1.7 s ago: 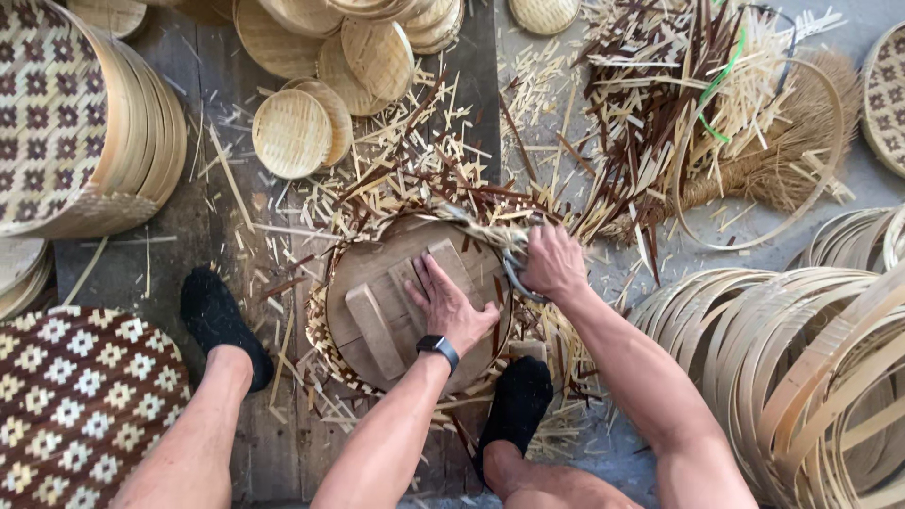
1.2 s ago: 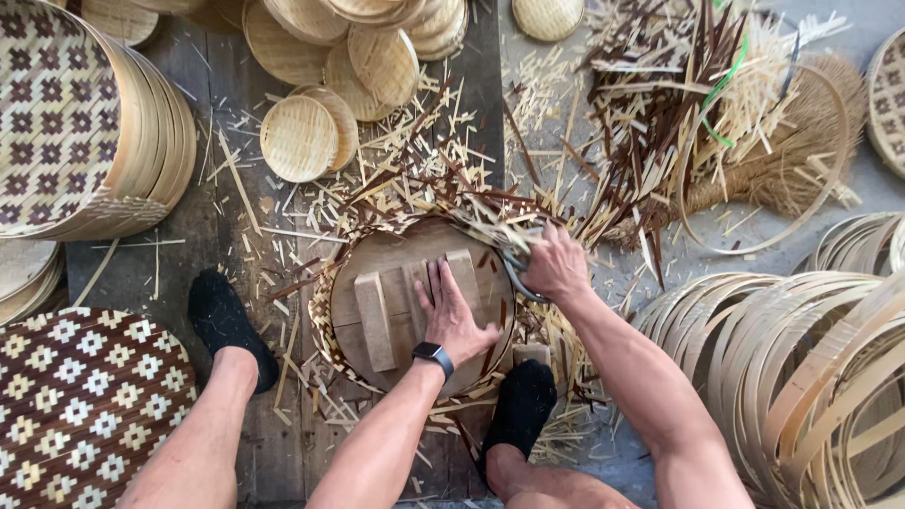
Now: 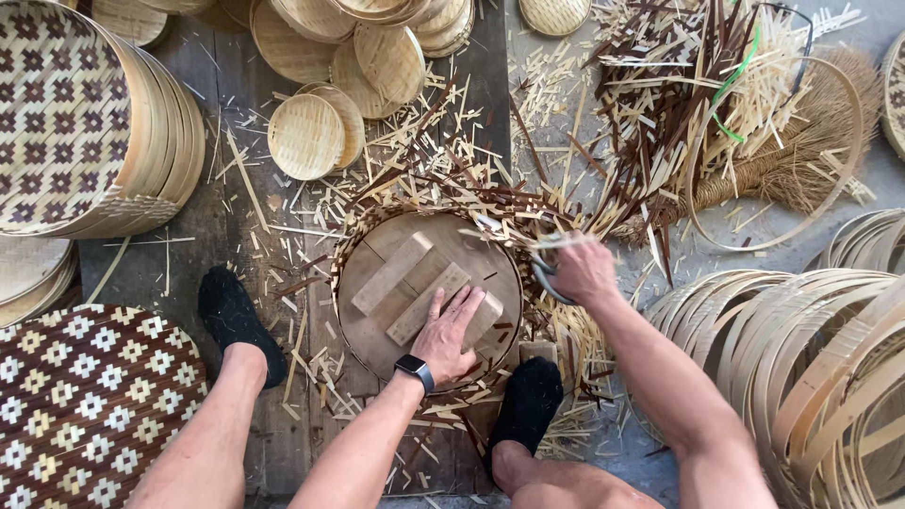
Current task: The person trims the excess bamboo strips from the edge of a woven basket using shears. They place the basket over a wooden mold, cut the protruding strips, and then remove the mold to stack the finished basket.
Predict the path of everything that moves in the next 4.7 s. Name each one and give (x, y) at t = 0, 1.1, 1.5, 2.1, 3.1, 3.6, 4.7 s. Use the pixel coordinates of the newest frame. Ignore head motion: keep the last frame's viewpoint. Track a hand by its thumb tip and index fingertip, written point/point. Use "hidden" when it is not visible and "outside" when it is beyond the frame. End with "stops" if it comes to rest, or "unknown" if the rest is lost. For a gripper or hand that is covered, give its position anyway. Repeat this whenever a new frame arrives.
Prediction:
metal shears: (537, 257) (524, 258) (552, 263) (535, 251) (533, 253) (588, 234) (589, 241)
round wooden mold: (428, 303) (434, 301) (439, 298) (444, 297) (441, 302) (438, 309) (445, 310)
shallow patterned woven basket: (428, 301) (434, 300) (439, 297) (444, 296) (441, 301) (438, 309) (445, 310)
left hand: (470, 351)/(480, 288) (481, 364)/(458, 336) (470, 373)/(453, 346) (498, 270)/(422, 251) (511, 314)/(456, 253) (466, 238)/(434, 199) (487, 224)/(468, 219)
right hand: (543, 259)/(561, 257) (539, 256)/(560, 240) (560, 259)/(579, 257) (549, 253)/(575, 238) (545, 257)/(564, 239) (591, 251)/(608, 257) (529, 282)/(536, 276)

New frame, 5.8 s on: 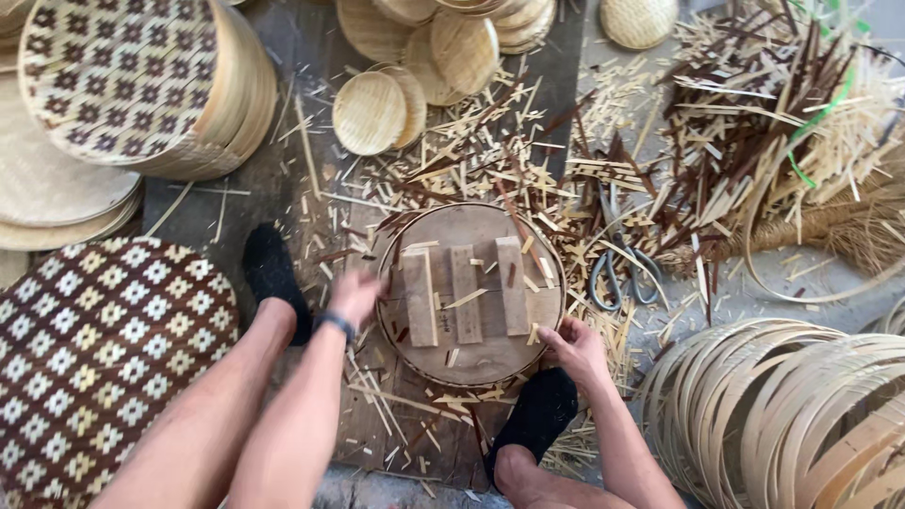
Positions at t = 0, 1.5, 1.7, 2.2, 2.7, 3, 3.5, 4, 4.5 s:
round wooden mold: (471, 294) (486, 270) (549, 283) (549, 347) hidden hidden hidden (495, 239) (495, 239)
shallow patterned woven basket: (471, 294) (471, 258) (528, 286) (408, 218) (466, 262) (488, 269) (469, 258) (114, 41) (121, 60)
left hand: (390, 275)/(383, 272) (420, 337)/(398, 311) (447, 353)/(457, 287) (305, 199)/(315, 200) (380, 191)/(381, 208) (463, 248)/(464, 228) (469, 369)/(482, 341) (194, 163)/(199, 139) (192, 150)/(201, 135)
right hand: (543, 328)/(544, 324) (459, 295)/(489, 267) (513, 314)/(523, 288) (602, 357)/(569, 319) (581, 325)/(554, 323) (583, 323)/(583, 335) (607, 337)/(610, 329) (560, 339)/(567, 334) (566, 327)/(569, 326)

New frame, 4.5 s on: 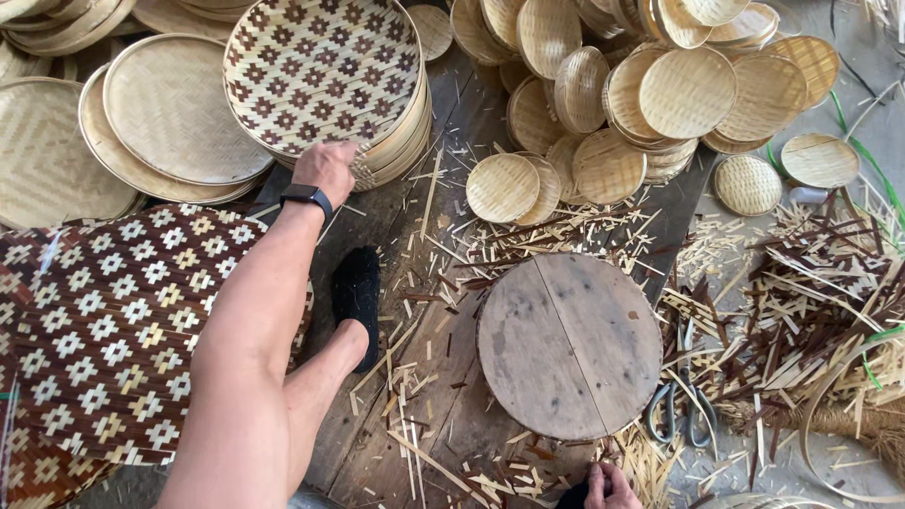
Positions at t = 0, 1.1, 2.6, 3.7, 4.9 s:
round brown woven mat with white flower pattern: (149, 332) (149, 332) (536, 360) (553, 380) (540, 389)
small pale woven bamboo plates: (508, 188) (508, 188) (508, 188) (508, 188) outside
left hand: (338, 161)/(351, 152) (329, 159)/(343, 150) outside/(534, 458) (477, 342)/(461, 329) (616, 70)/(582, 46)
right hand: (594, 456)/(596, 455) (593, 445)/(597, 447) (688, 447)/(672, 439) (654, 432)/(654, 425) (642, 455)/(629, 447)

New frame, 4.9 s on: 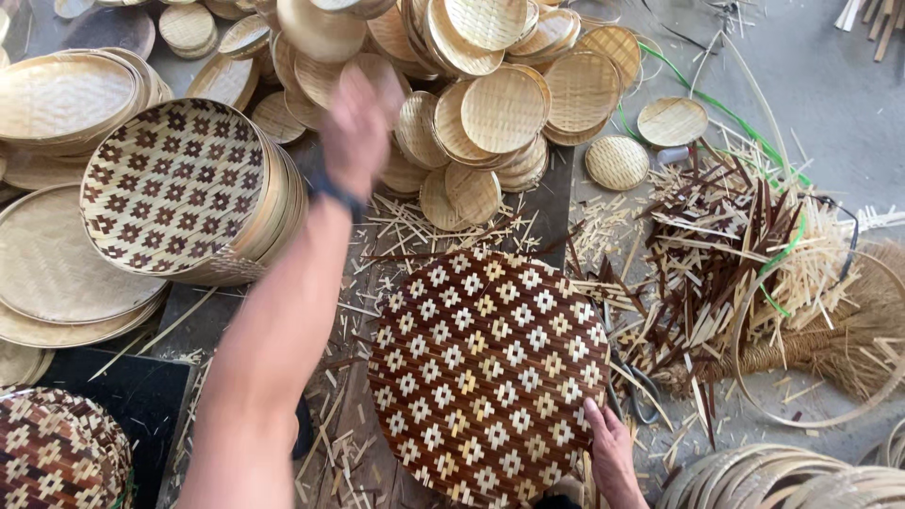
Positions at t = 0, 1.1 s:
round brown woven mat with white flower pattern: (489, 378) (478, 359)
left hand: (385, 91)/(362, 76) (402, 358)/(381, 342)
right hand: (590, 403)/(583, 399) (570, 380)/(574, 371)

